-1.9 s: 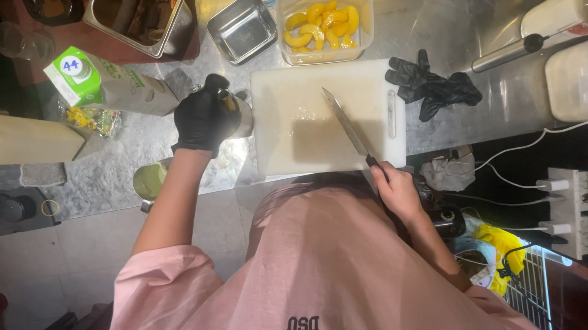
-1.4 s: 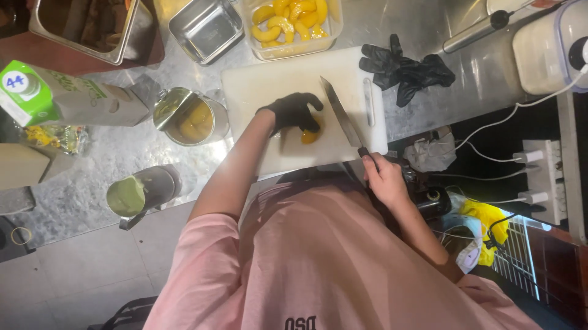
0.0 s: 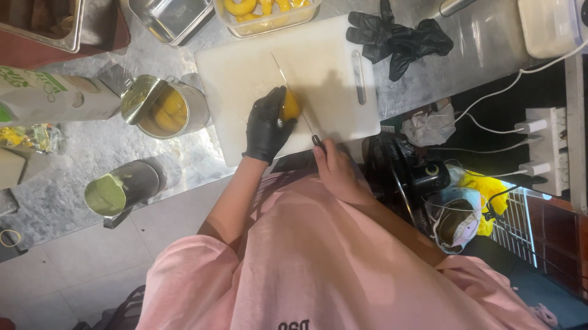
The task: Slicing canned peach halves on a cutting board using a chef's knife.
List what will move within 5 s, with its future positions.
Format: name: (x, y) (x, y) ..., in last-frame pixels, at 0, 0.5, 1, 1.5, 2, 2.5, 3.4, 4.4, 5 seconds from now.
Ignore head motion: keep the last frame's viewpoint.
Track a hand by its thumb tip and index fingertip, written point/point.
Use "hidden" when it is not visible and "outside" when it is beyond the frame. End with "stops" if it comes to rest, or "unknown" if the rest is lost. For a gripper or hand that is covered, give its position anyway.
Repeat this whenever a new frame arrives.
chef's knife with dark handle: (301, 110) (299, 107) (294, 101) (303, 113) (298, 103) (332, 94) (293, 107) (299, 111) (298, 93)
right hand: (318, 148)/(322, 145) (315, 144)/(318, 143) (310, 138)/(314, 139) (317, 147)/(321, 148) (312, 141)/(318, 142) (346, 127)/(335, 141) (309, 145)/(315, 147) (314, 145)/(319, 145) (316, 131)/(322, 130)

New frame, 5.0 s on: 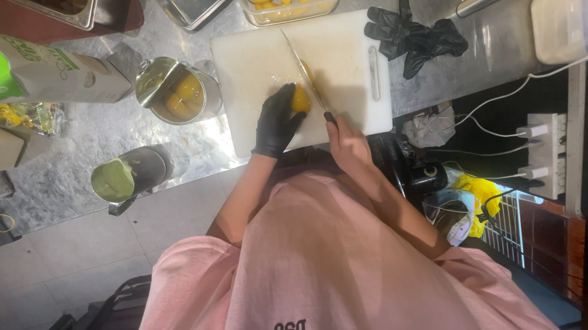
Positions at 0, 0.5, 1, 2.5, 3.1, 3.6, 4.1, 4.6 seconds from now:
chef's knife with dark handle: (311, 86) (304, 89) (302, 90) (300, 92) (301, 99) (302, 95) (293, 90) (304, 83)
small peach slice: hidden hidden hidden hidden hidden hidden (282, 72) (297, 63)
left hand: (302, 115)/(292, 86) (301, 114)/(291, 87) (300, 115)/(291, 88) (298, 114)/(290, 91) (298, 114)/(289, 91) (297, 113)/(292, 99) stops
right hand: (328, 125)/(333, 124) (321, 130)/(324, 133) (318, 129)/(322, 133) (322, 135)/(322, 133) (320, 139)/(322, 139) (320, 134)/(322, 135) (314, 128)/(321, 125) (321, 120)/(322, 115)

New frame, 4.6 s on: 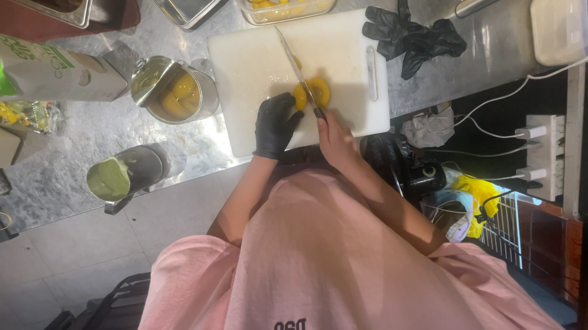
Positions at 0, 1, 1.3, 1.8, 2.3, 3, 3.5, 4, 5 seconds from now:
chef's knife with dark handle: (303, 82) (355, 103) (328, 131) (320, 116) (332, 2) (374, 70) (368, 72) stops
yellow peach half: (300, 97) (301, 91) (303, 97) (296, 79) outside hidden hidden hidden hidden
small peach slice: (296, 62) (292, 43) (292, 43) (292, 43) (292, 43) hidden hidden hidden hidden
left hand: (300, 113)/(293, 100) (284, 95)/(279, 80) (281, 85)/(286, 72) (274, 71)/(276, 52) (265, 11)/outside (291, 40)/(296, 35) unknown
right hand: (320, 120)/(321, 115) (378, 136)/(365, 146) (355, 150)/(345, 161) (346, 135)/(336, 149) (349, 50)/(358, 46) (379, 115)/(390, 108) unknown

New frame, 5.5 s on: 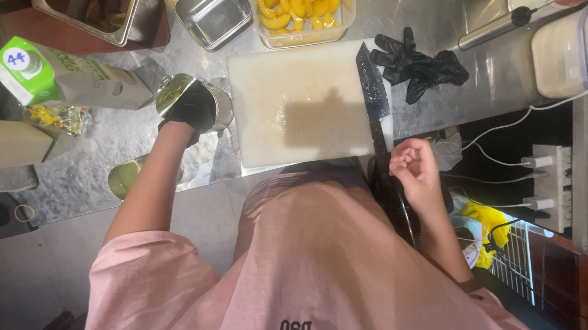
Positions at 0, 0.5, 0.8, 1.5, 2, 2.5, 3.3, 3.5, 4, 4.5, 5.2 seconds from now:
chef's knife with dark handle: (373, 101) (373, 101) (373, 101) (373, 101) (373, 101) (376, 104) (378, 122) (380, 129) (362, 127) (325, 126) (357, 123)
yellow peach half: hidden hidden (214, 116) (214, 120) (207, 120) (233, 108) (305, 110) (312, 111) (308, 110) (306, 123) (305, 125)
left hand: (205, 110)/(204, 103) (211, 119)/(211, 115) (212, 118)/(212, 112) (213, 121)/(212, 111) (204, 124)/(204, 107) (226, 104)/(227, 88) (314, 113)/(297, 92) (316, 125)/(304, 90) (320, 111)/(296, 98) (310, 138)/(298, 109) (308, 135)/(307, 108)
right hand: (393, 165)/(400, 149) (392, 171)/(397, 160) (391, 172)/(395, 162) (390, 173)/(393, 162) (391, 171)/(393, 162) (374, 160)/(382, 147) (375, 170)/(376, 166) (373, 177)/(375, 170) (358, 179)/(359, 173) (334, 168)/(335, 161) (359, 165)/(354, 165)

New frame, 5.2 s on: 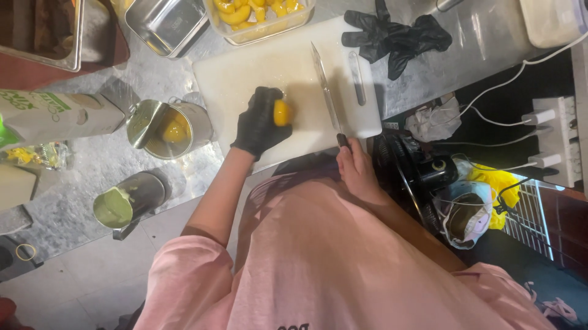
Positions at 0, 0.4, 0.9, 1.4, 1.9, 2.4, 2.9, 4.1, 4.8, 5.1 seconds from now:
chef's knife with dark handle: (331, 104) (326, 103) (330, 101) (332, 78) (332, 78) (332, 87) (308, 107) (305, 112) (299, 106) (298, 107)
yellow peach half: (281, 113) (282, 117) (285, 109) (287, 120) (277, 116) (286, 108) (292, 111) stops
pile of spare black gloves: (395, 38) (395, 38) (395, 38) (396, 22) (432, 20) (438, 36) stops
left hand: (286, 123)/(280, 95) (277, 124)/(280, 113) (281, 120)/(283, 106) (291, 126)/(299, 97) (286, 129)/(287, 102) (294, 120)/(284, 85) (298, 131)/(281, 101) (299, 131)/(288, 99) stops
right hand: (343, 146)/(340, 147) (340, 148)/(335, 150) (340, 144)/(350, 132) (387, 66)/(395, 38) (448, 44)/(458, 31) (340, 138)/(350, 121) (328, 152)/(327, 148) (329, 148)/(331, 148) (325, 148)/(326, 143) (322, 149)/(323, 145)

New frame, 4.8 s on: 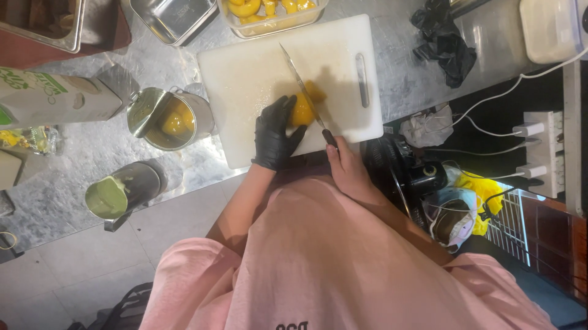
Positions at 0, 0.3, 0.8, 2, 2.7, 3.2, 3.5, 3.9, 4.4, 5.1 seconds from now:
chef's knife with dark handle: (310, 103) (308, 104) (313, 115) (304, 101) (307, 107) (300, 107) (320, 81) (319, 93) (303, 106) (305, 110)
right hand: (330, 146)/(330, 141) (327, 147)/(328, 144) (331, 154)/(330, 149) (326, 144)/(325, 145) (328, 150)/(327, 149) (325, 144)/(330, 142) (338, 132)/(339, 130) (336, 141)/(330, 145) (326, 149)/(325, 152) (330, 153)/(329, 155)

